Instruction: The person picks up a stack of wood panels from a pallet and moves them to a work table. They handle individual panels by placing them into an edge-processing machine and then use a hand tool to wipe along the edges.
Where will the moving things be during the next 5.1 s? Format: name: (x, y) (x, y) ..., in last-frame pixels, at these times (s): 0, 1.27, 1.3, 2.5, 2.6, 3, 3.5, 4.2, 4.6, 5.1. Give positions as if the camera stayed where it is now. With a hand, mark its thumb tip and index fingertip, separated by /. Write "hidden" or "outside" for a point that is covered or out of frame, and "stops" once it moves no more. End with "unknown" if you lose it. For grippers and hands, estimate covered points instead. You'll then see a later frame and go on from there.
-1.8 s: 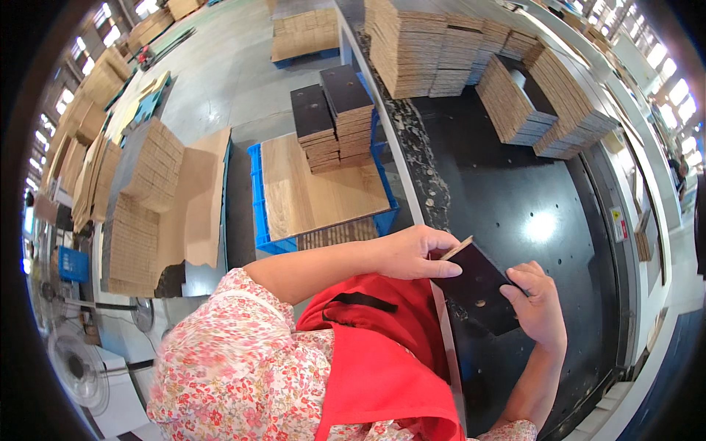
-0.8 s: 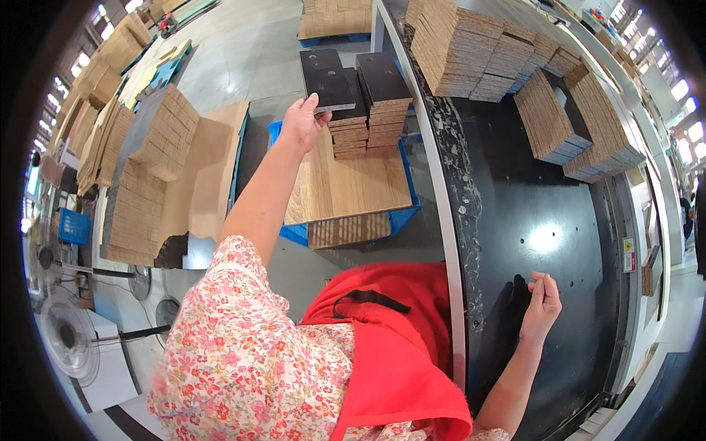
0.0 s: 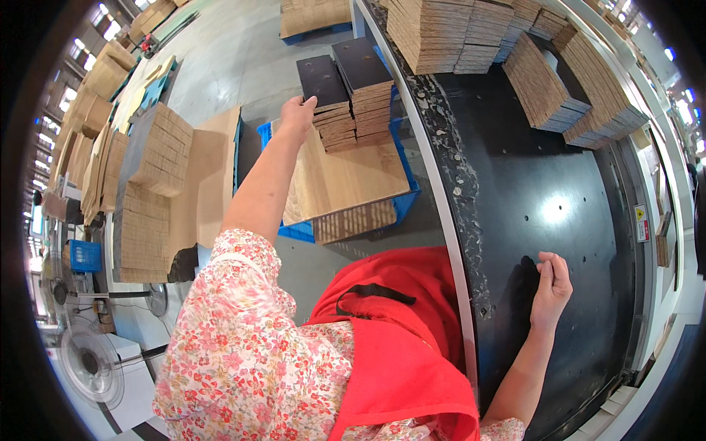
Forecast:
short stack of black wood panels: (545, 84) (545, 84) (545, 84) (532, 85) (532, 84) (533, 93) (537, 106) (561, 152) (567, 153) (567, 153)
plain black wood panel: (557, 68) (557, 68) (557, 68) (552, 69) (551, 69) (554, 77) (558, 89) (599, 147) (613, 167) (634, 219)
left hand: (317, 98)/(312, 101) (411, 92)/(401, 69) (429, 99)/(420, 75) (501, 80)/(496, 57) (498, 76)/(495, 54) (498, 76)/(497, 63) (499, 80)/(501, 72) (539, 86)/(541, 79) (561, 145)/(581, 115) (561, 178)/(606, 151)
right hand: (548, 261)/(543, 256) (537, 263)/(536, 258) (536, 263)/(535, 258) (529, 266)/(533, 261) (528, 266)/(533, 260) (528, 266)/(531, 262) (528, 266)/(530, 261) (526, 260)/(529, 257) (527, 257)/(530, 254) (531, 257)/(534, 255)

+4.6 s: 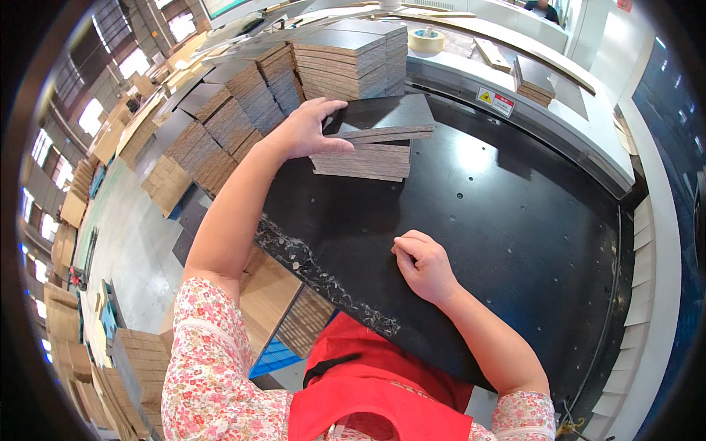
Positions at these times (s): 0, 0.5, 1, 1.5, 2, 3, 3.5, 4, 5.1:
plain black wood panel: (377, 117) (394, 144) (499, 237) (519, 258) (518, 257) (515, 247) (510, 252) (513, 252) (532, 262)
left hand: (344, 147)/(343, 104) (350, 178)/(350, 120) (449, 276)/(450, 218) (404, 230)/(406, 214) (446, 266)/(459, 217) (476, 283)/(500, 206) (476, 253)/(484, 210) (392, 154)/(383, 116) (459, 213)/(455, 197)
right hand: (397, 253)/(397, 248) (398, 250)/(399, 246) (493, 255)/(490, 250) (517, 277)/(519, 273) (512, 283)/(513, 275) (516, 283)/(519, 272) (513, 280)/(514, 271) (510, 276)/(511, 267) (512, 262)/(516, 248)

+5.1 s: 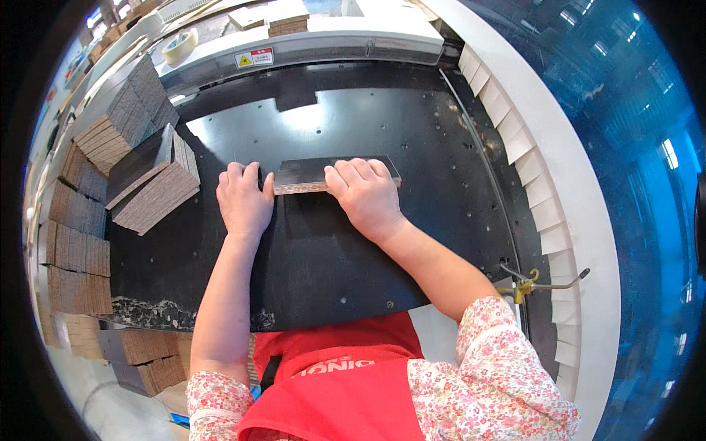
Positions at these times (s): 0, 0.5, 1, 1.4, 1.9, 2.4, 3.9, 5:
plain black wood panel: (335, 175) (344, 171) (346, 173) (346, 174) (351, 171) (355, 157) (357, 169) (359, 166)
left hand: (267, 177)/(255, 167) (269, 182)/(260, 171) (270, 182)/(261, 170) (269, 183)/(260, 171) (265, 183)/(257, 171) (264, 185)/(256, 172) (263, 191)/(255, 174) (268, 180)/(259, 163)
right hand: (336, 185)/(330, 171) (345, 185)/(344, 169) (347, 188)/(343, 173) (348, 187)/(344, 174) (351, 180)/(348, 165) (356, 166)/(354, 152) (357, 186)/(360, 184) (355, 188)/(362, 183)

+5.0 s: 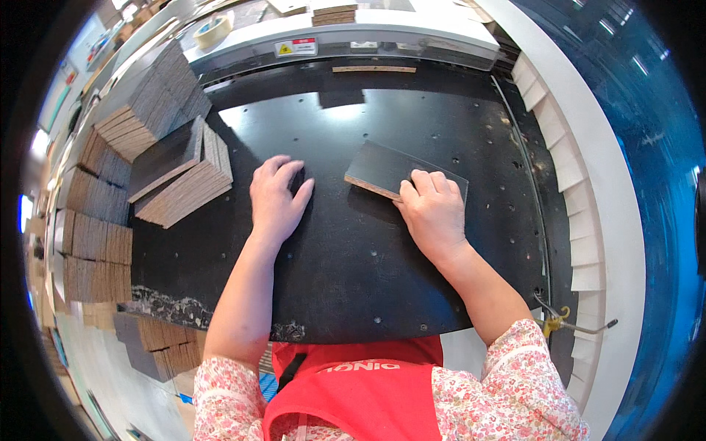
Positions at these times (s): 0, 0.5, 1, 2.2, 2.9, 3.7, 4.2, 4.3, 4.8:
plain black wood panel: (406, 179) (394, 162) (403, 160) (388, 176) (431, 160) (474, 77) (477, 77) stops
black wood panel with two holes: (374, 66) (370, 65) (362, 90) (313, 142) (331, 137) (333, 118) (334, 113) stops
left hand: (306, 183)/(297, 163) (357, 93)/(339, 69) (338, 116)/(332, 101) (322, 177)/(307, 148) (311, 175)/(301, 148) (310, 184)/(299, 154) stops
right hand: (400, 201)/(408, 198) (399, 201)/(401, 188) (398, 194)/(404, 186) (410, 195)/(411, 179) (432, 173)/(432, 164) (485, 93)/(484, 90) (481, 92)/(493, 93) (467, 94)/(487, 96) (455, 79)/(486, 88)

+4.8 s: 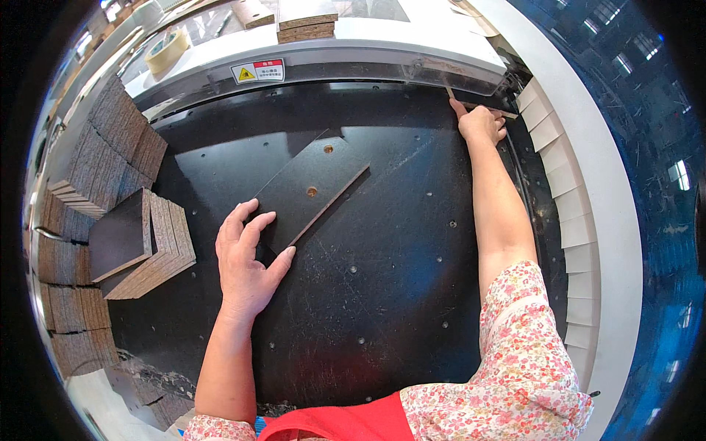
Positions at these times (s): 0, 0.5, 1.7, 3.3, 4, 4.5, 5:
black wood panel with two holes: (311, 192) (310, 191) (321, 194) (519, 107) (509, 107) (424, 195) (426, 221)
left hand: (281, 253)/(269, 216) (281, 252)/(269, 215) (293, 239)/(265, 197) (286, 256)/(275, 239) (286, 254)/(275, 239) (290, 253)/(277, 237) (413, 269)/(377, 210)
right hand: (449, 101)/(482, 111) (448, 100)/(476, 110) (309, 218)/(302, 206) (511, 117)/(520, 121) (501, 114)/(513, 125) (451, 194)/(442, 183) (484, 354)/(501, 344)

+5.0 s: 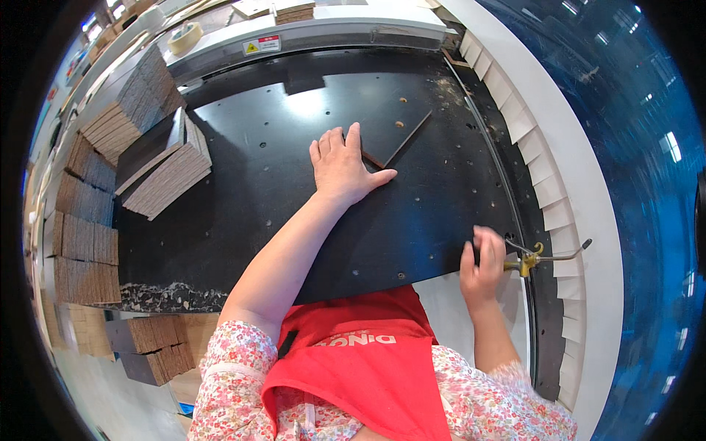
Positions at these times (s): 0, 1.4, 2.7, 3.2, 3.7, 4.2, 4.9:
black wood panel with two holes: (390, 127) (388, 124) (389, 125) (389, 125) (393, 126) (387, 125) (371, 176)
brass air blow gun with coiled hose: (529, 260) (459, 184) (472, 219) (454, 224) (483, 200) (545, 217) (530, 261)
left hand: (387, 169)/(353, 123) (383, 159)/(345, 116) (385, 161)/(350, 118) (385, 160)/(351, 120) (386, 161)/(353, 121) (379, 158)/(345, 119) (364, 191)/(344, 138)
right hand: (466, 245)/(479, 228) (455, 197)/(467, 208) (469, 233)/(481, 241) (453, 235)/(466, 244) (477, 218)/(485, 228) (530, 217)/(522, 223) (507, 260)/(521, 252)

